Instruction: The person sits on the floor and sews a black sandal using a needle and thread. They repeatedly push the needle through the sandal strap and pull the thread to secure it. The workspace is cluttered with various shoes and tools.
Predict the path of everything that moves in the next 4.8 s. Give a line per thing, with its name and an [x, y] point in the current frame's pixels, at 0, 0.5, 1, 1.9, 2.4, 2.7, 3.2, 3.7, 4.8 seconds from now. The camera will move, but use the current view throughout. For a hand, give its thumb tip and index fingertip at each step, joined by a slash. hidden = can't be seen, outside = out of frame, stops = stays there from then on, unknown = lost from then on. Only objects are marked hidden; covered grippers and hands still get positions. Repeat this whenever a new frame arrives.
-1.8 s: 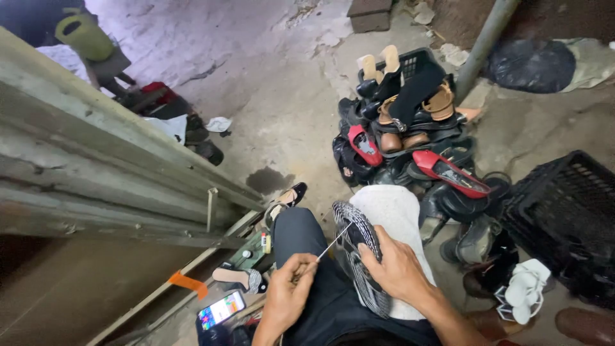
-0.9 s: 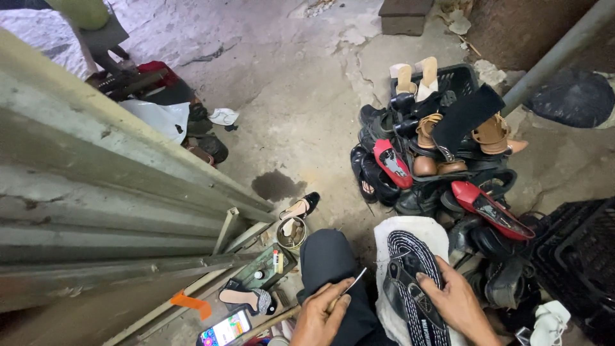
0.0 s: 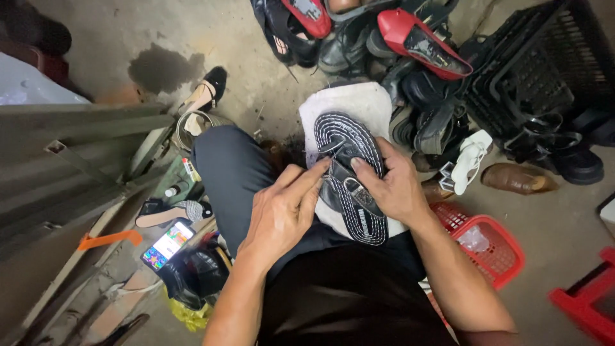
black sandal with white stitching: [351, 178] [350, 177] [343, 182] [292, 205] [301, 204] [298, 203] [299, 202] [299, 199] [292, 200]
sewing awl needle with handle: [318, 171] [323, 169] [314, 164] [252, 179] [263, 176] [260, 175] [263, 174] [224, 199] [248, 175]
white sewing thread: [332, 149] [331, 149] [325, 152] hidden hidden [323, 180] [288, 161] [253, 176] [264, 161]
left hand: [316, 182]/[329, 166] [321, 180]/[334, 164] [302, 181]/[326, 163] [251, 182]/[264, 174] [264, 177]/[274, 170] [266, 176]/[272, 169] [270, 172]/[272, 171] [241, 199]/[223, 220] [253, 170]/[257, 150]
right hand: [351, 157]/[357, 150] [351, 159]/[357, 154] [347, 169]/[355, 169] [298, 202]/[296, 187] [300, 174]/[306, 172] [301, 185]/[293, 188] [300, 169]/[283, 150] [304, 176]/[300, 174] [280, 190]/[293, 160]

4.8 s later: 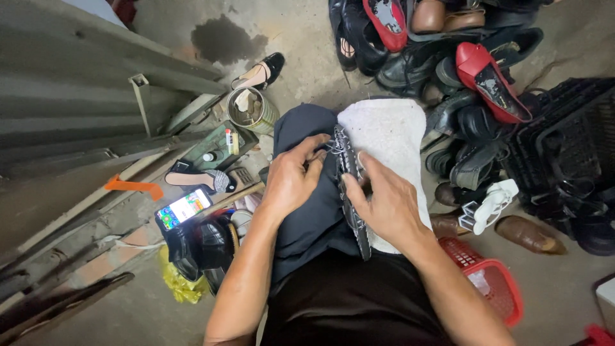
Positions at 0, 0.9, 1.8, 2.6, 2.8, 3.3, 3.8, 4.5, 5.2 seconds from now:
sewing awl needle with handle: [313, 157] [325, 167] [320, 154] [332, 157] [338, 152] [327, 178] [323, 152] [342, 154] [302, 178]
white sewing thread: [332, 147] [343, 156] [333, 141] [344, 152] [350, 149] [343, 160] [343, 152] [357, 148] [331, 159]
left hand: [319, 152]/[328, 135] [342, 158]/[345, 169] [333, 154]/[330, 139] [337, 157]/[333, 149] [345, 155]/[347, 147] [341, 177]/[336, 168] [329, 141]/[325, 148] [343, 155]/[347, 151] [310, 161]/[313, 162]
right hand: [344, 177]/[359, 154] [357, 169]/[365, 163] [358, 169]/[365, 163] [363, 167]/[367, 160] [365, 167]/[368, 161] [366, 167]/[370, 165] [366, 168]/[371, 166] [369, 168]/[371, 164] [358, 169]/[362, 161]

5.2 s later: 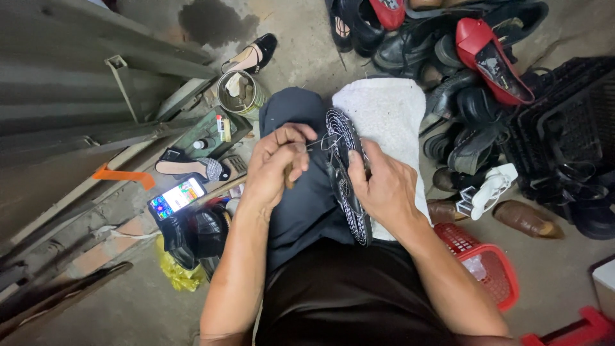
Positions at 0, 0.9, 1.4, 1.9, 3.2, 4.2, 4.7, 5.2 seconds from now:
black sandal with white stitching: [347, 176] [346, 176] [348, 179] [349, 176] [379, 175] [365, 167] [350, 186] [345, 187]
sewing awl needle with handle: [294, 163] [300, 139] [311, 146] [299, 153] [357, 158] [346, 154] [309, 159] [308, 159]
white sewing thread: [324, 142] [332, 137] [366, 161] [337, 137] [367, 137] [354, 145] [347, 150] [347, 150]
left hand: [302, 145]/[305, 146] [320, 139]/[323, 155] [326, 141]/[328, 152] [318, 143]/[322, 144] [355, 171]/[372, 154] [339, 160]/[364, 152] [313, 162]/[326, 148] [308, 158]/[321, 148]
right hand: [352, 153]/[358, 145] [347, 172]/[367, 131] [380, 180]/[395, 205] [364, 180]/[375, 174] [394, 168]/[390, 163] [367, 175]/[371, 157] [417, 143]/[424, 141] [361, 187]/[355, 187]

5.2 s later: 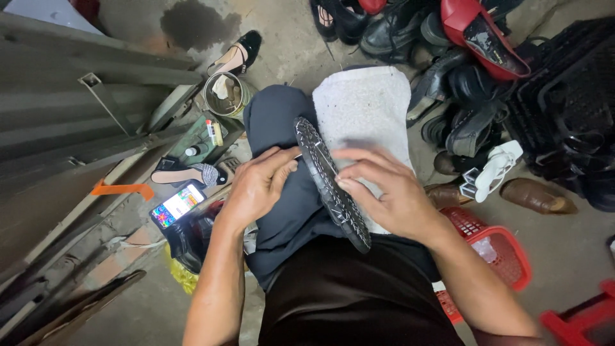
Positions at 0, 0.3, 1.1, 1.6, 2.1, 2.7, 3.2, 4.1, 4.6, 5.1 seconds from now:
sewing awl needle with handle: [291, 160] [296, 157] [299, 152] [301, 156] [283, 161] [280, 168] [292, 162] [292, 167] [293, 182] [300, 182]
white sewing thread: [322, 159] [334, 165] [322, 140] [326, 142] [324, 145] [303, 146] [318, 214] [309, 150] [310, 156] [315, 156]
left hand: [292, 159]/[304, 147] [302, 153]/[311, 154] [304, 148]/[307, 159] [312, 155]/[311, 153] [304, 161]/[277, 172] [293, 162]/[286, 179] [311, 157]/[309, 149] [308, 160]/[314, 164] [307, 178]/[312, 179] [310, 170]/[303, 193]
right hand: [345, 185]/[339, 185] [346, 168]/[336, 170] [326, 142]/[317, 135] [338, 151]/[328, 124] [338, 152]/[330, 127] [363, 171]/[351, 159] [300, 322]/[269, 313] [322, 187]/[331, 146] [321, 181]/[332, 152] [328, 176]/[334, 154]

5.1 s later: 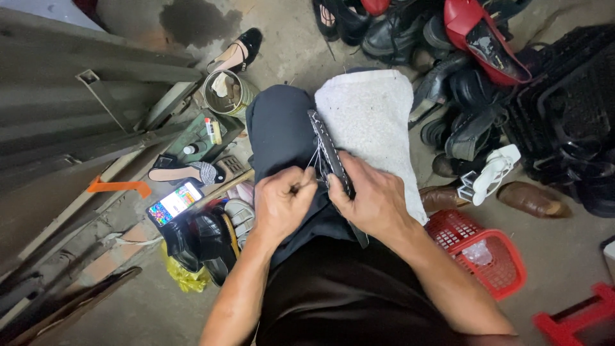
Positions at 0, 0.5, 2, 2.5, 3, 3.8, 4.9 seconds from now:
sewing awl needle with handle: [300, 185] [304, 167] [297, 154] [297, 152] [300, 159] [294, 156] [308, 165]
white sewing thread: [316, 159] [315, 151] [333, 136] [348, 134] [341, 139] [309, 143] [323, 155]
left hand: [310, 173]/[303, 196] [323, 162]/[314, 158] [310, 147]/[310, 136] [309, 146]/[311, 137] [312, 151]/[315, 141] [303, 148]/[310, 147] [320, 162]/[328, 151]

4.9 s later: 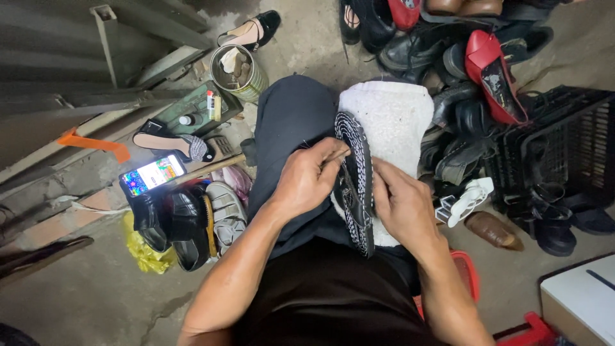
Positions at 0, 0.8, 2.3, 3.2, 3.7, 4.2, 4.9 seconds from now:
black sandal with white stitching: [355, 183] [382, 175] [361, 179] [356, 183] [345, 219] [356, 258] [367, 288]
sewing awl needle with handle: [327, 159] [343, 154] [331, 163] [338, 155] [322, 189] [339, 236] [354, 259]
white sewing thread: [344, 152] [376, 151] hidden hidden [367, 215] [371, 225] [390, 265]
left hand: [340, 159]/[350, 149] [336, 165]/[349, 148] [322, 169]/[349, 156] [340, 167]/[346, 156] [331, 189]/[321, 194] [346, 238]/[335, 239] [359, 263]/[354, 258]
right hand: [374, 173]/[366, 161] [402, 176]/[404, 166] [357, 175]/[367, 157] [417, 154]/[423, 141] [397, 227]/[386, 236] [376, 234]/[371, 215] [389, 280]/[387, 256]

